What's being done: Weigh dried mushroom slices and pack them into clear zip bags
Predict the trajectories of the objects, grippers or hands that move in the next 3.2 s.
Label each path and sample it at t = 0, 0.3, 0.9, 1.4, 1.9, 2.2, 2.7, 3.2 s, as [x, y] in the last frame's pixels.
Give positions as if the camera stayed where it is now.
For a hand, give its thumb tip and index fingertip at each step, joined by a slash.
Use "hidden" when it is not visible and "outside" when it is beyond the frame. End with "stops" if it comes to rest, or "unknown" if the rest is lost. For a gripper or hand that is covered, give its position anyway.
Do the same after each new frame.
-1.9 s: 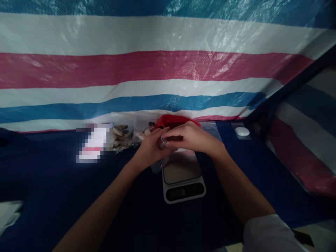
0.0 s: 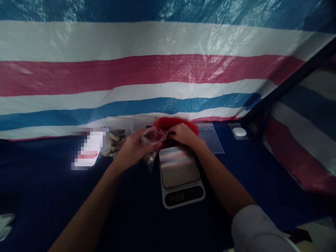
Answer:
clear zip bag: [151, 148] [155, 149] [157, 153] [157, 153] [157, 153] [157, 153] [161, 151] [163, 162]
dried mushroom slice: [171, 133] [173, 128] [161, 141] hidden hidden hidden hidden hidden
left hand: [162, 144]/[159, 131] [165, 146]/[163, 132] [171, 150]/[168, 140] [171, 150]/[170, 138] [171, 150]/[169, 139] [171, 150]/[168, 138] [173, 152]/[168, 130] [163, 151]/[164, 151]
right hand: [169, 135]/[164, 135] [172, 129]/[167, 128] [164, 140]/[158, 144] unknown

